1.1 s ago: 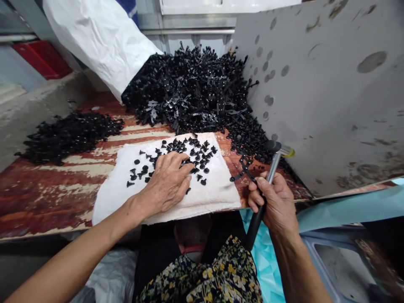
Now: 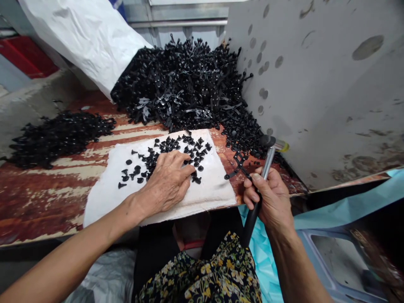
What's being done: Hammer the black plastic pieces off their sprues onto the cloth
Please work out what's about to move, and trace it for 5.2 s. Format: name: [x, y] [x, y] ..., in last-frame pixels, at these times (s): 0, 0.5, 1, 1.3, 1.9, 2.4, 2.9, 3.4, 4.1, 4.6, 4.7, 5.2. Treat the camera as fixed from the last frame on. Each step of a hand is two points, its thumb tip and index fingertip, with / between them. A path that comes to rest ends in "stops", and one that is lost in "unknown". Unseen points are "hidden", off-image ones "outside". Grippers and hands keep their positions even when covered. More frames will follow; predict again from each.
small black plastic cap: [197, 180] [197, 180] [197, 180] [197, 180] [203, 184] [207, 189] stops
left hand: [186, 176]/[195, 174] [190, 172]/[199, 177] [190, 169]/[195, 171] [195, 174]/[196, 181] [195, 182]/[200, 185] [176, 188]/[190, 187] [178, 185]/[184, 189] [167, 184]/[177, 182] [171, 190]/[181, 192] [174, 162]/[187, 161] [175, 165]/[186, 166] [181, 160]/[192, 159]

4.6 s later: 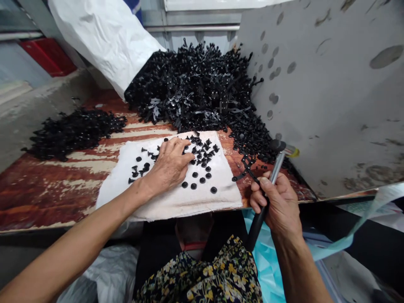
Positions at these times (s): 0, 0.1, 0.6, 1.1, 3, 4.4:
small steel mallet with yellow and black tips: [273, 180] [273, 180] [272, 180] [273, 179] [193, 264] [184, 275]
black plastic lattice sprue: [247, 168] [247, 169] [247, 168] [248, 168] hidden [170, 276]
left hand: [183, 161]/[195, 161] [184, 164]/[194, 165] [190, 160]/[201, 159] [195, 158]/[196, 163] unknown
right hand: [259, 177]/[267, 178] [260, 176]/[266, 177] [260, 177]/[267, 177] [261, 177]/[267, 177] [185, 279]/[188, 263] [175, 288]/[174, 276]

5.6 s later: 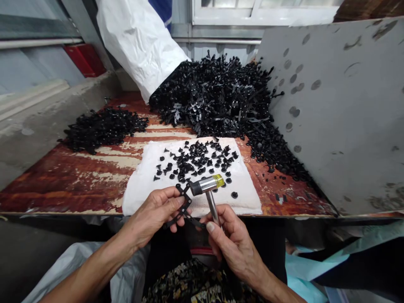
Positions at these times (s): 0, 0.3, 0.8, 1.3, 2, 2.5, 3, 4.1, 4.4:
small steel mallet with yellow and black tips: [215, 217] [245, 211] [252, 215] [252, 216] [247, 208] [237, 189] [231, 196] [225, 175] [223, 174]
black plastic lattice sprue: [184, 208] [190, 206] [197, 202] [198, 202] [196, 200] [194, 200] [193, 199] [201, 196] [203, 196]
left hand: [198, 197]/[187, 205] [207, 193]/[193, 204] [216, 187]/[200, 199] [217, 190]/[201, 200] [212, 188]/[200, 197] [211, 190]/[201, 197] [206, 189]/[198, 199] [202, 187]/[195, 184] [203, 183]/[202, 185]
right hand: [209, 217]/[206, 221] [237, 211]/[234, 214] [245, 215]/[241, 216] [246, 216]/[241, 217] [248, 215]/[238, 201] [250, 209]/[232, 178] [246, 210]/[227, 181] [219, 184]/[221, 183] [217, 181]/[219, 179]

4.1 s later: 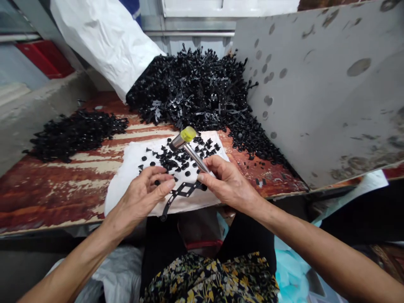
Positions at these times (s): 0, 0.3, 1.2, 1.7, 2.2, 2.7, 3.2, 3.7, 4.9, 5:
small steel mallet with yellow and black tips: [203, 167] [201, 166] [230, 177] [231, 179] [230, 179] [229, 179] [223, 182] [213, 178] [244, 184] [246, 187]
black plastic lattice sprue: [181, 190] [182, 190] [173, 171] [174, 172] [175, 172] [175, 171] [176, 173] [174, 172] [185, 195] [190, 203]
left hand: [181, 181]/[176, 179] [181, 176]/[182, 179] [182, 168]/[175, 171] [182, 169]/[173, 170] [181, 167]/[172, 168] [182, 168]/[173, 169] [182, 168]/[174, 169] [182, 169]/[174, 168] [194, 176]/[188, 184] [201, 185]/[194, 195]
right hand: [198, 176]/[200, 174] [196, 173]/[198, 172] [226, 181]/[228, 183] [227, 182]/[229, 184] [226, 183]/[227, 186] [225, 184]/[226, 186] [224, 187]/[217, 176] [221, 187]/[203, 166] [247, 190]/[239, 167] [249, 193]/[241, 173]

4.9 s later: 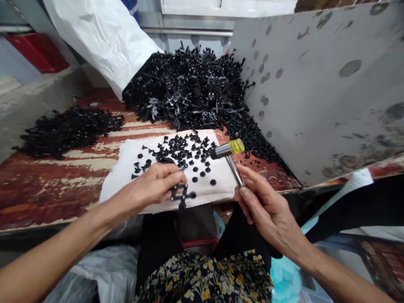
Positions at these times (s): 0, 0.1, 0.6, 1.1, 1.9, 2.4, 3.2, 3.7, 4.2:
small steel mallet with yellow and black tips: [239, 181] [241, 184] [240, 186] [240, 187] [239, 187] [239, 187] [230, 186] [221, 182] [226, 184]
black plastic lattice sprue: [180, 192] [185, 200] [188, 197] [189, 198] [187, 194] [188, 194] [187, 195] [186, 195] [183, 194]
left hand: [189, 174]/[183, 181] [196, 182]/[189, 193] [203, 183]/[193, 195] [203, 183]/[192, 195] [202, 181]/[188, 192] [201, 180]/[187, 192] [192, 180]/[183, 195] [192, 182]/[183, 195] [193, 181]/[180, 191]
right hand: [242, 187]/[234, 164] [244, 191]/[236, 171] [242, 191]/[235, 174] [242, 192]/[235, 174] [242, 192]/[235, 174] [242, 192]/[235, 175] [234, 196]/[220, 170] [232, 195]/[211, 171] [232, 192]/[215, 169]

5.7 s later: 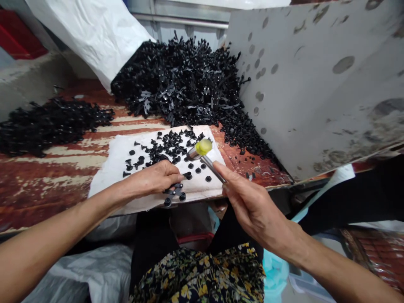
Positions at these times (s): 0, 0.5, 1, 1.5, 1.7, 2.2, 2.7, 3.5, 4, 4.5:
small steel mallet with yellow and black tips: [223, 179] [225, 184] [246, 201] [252, 202] [253, 204] [252, 208] [250, 208] [244, 186] [257, 184] hidden
black plastic lattice sprue: [174, 189] [186, 201] [212, 202] [207, 197] [207, 194] [206, 193] [208, 193] [207, 191] [205, 191] [193, 186]
left hand: [185, 179]/[169, 186] [198, 190]/[182, 203] [203, 197]/[192, 216] [215, 184]/[207, 197] [218, 181]/[208, 193] [213, 181]/[205, 194] [215, 183]/[199, 198] [215, 184]/[197, 192] [214, 184]/[196, 193] [212, 176]/[192, 189]
right hand: [227, 189]/[208, 162] [217, 189]/[210, 175] [232, 204]/[232, 205] [245, 200]/[238, 203] [247, 203]/[240, 206] [247, 207]/[240, 211] [246, 207]/[239, 211] [250, 199]/[237, 170] [256, 195]/[243, 163] unknown

